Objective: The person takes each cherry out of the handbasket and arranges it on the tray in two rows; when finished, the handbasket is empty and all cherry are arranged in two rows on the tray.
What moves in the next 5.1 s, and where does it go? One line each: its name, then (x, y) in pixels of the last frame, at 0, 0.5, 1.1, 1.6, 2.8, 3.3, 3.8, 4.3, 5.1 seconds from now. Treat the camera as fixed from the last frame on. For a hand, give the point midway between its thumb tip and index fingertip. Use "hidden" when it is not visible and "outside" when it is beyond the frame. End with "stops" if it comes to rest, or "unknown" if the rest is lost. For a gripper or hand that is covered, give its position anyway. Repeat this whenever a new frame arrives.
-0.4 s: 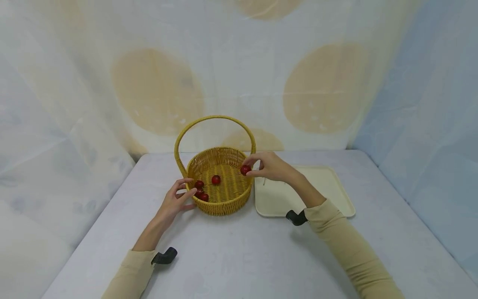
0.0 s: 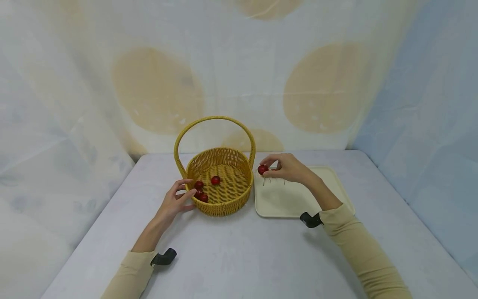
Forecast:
red cherry: (262, 169) (281, 167) (291, 169) (292, 173) stops
right hand: (263, 171) (282, 167) (292, 168) (293, 172) (292, 171) (288, 161) (277, 158) (264, 161) (240, 173)

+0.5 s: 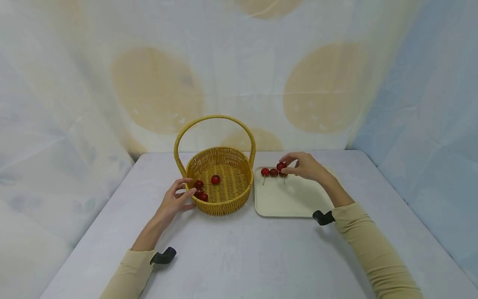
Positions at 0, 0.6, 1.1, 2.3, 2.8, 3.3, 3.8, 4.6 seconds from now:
red cherry: (281, 167) (291, 169) (292, 173) stops
right hand: (282, 167) (292, 168) (293, 172) (292, 171) (288, 160) (277, 157) (264, 160) (240, 172)

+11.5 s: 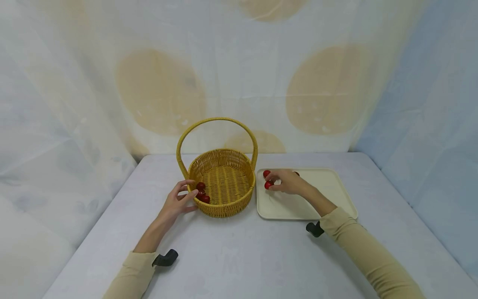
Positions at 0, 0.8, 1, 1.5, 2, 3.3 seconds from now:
right hand: (268, 185) (267, 187) (268, 187) (268, 180) (260, 176) (222, 186)

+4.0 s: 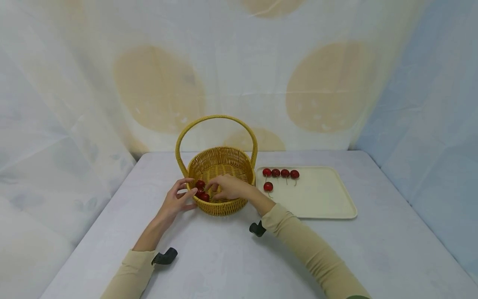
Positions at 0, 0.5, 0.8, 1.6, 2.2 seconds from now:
red cherry: (205, 197) (205, 197) (205, 198) (205, 197) (213, 189)

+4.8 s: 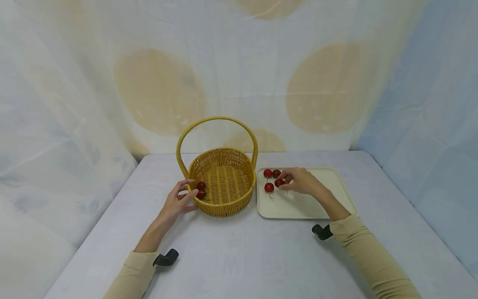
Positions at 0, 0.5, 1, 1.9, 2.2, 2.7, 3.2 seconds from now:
right hand: (281, 184) (280, 187) (281, 187) (283, 181) (283, 176) (273, 175) (246, 177)

